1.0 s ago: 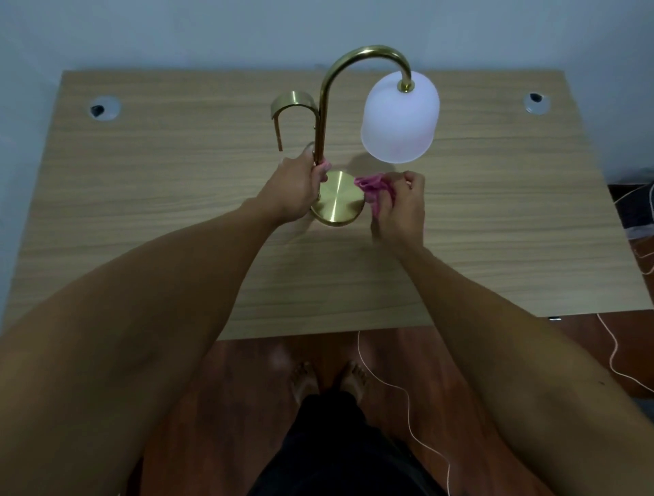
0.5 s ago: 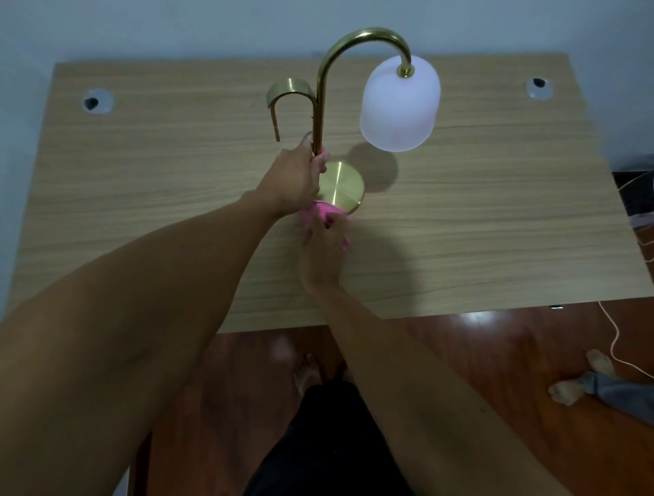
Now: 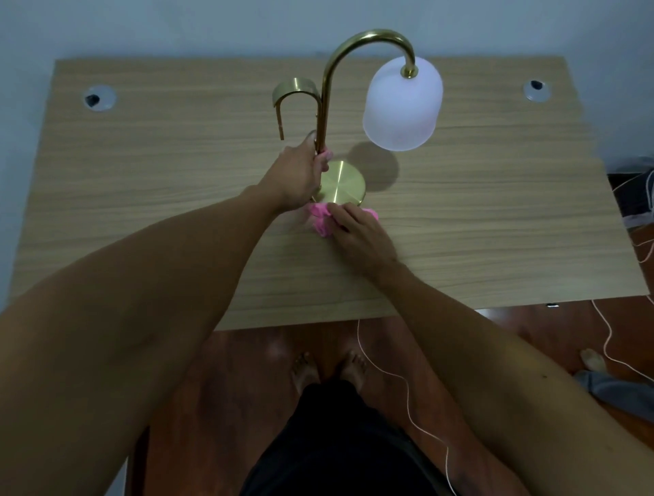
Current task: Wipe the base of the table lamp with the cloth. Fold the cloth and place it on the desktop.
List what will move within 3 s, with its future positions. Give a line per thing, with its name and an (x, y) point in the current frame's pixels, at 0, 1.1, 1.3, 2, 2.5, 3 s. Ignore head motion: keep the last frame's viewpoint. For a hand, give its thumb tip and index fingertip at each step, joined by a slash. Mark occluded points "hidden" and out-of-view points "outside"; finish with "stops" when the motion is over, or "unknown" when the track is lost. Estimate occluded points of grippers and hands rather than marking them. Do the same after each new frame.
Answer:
pink cloth: (329, 218) (351, 221) (385, 217) (420, 233) (511, 235) (532, 246)
left hand: (327, 149)/(327, 151) (328, 150)/(327, 155) (330, 151)/(320, 155) (416, 203)/(423, 210) (501, 197)/(493, 198) (509, 244)/(510, 227)
right hand: (333, 230)/(330, 211) (348, 225)/(348, 215) (400, 225)/(397, 205) (425, 214)/(425, 222) (535, 224)/(528, 223) (555, 227)/(555, 229)

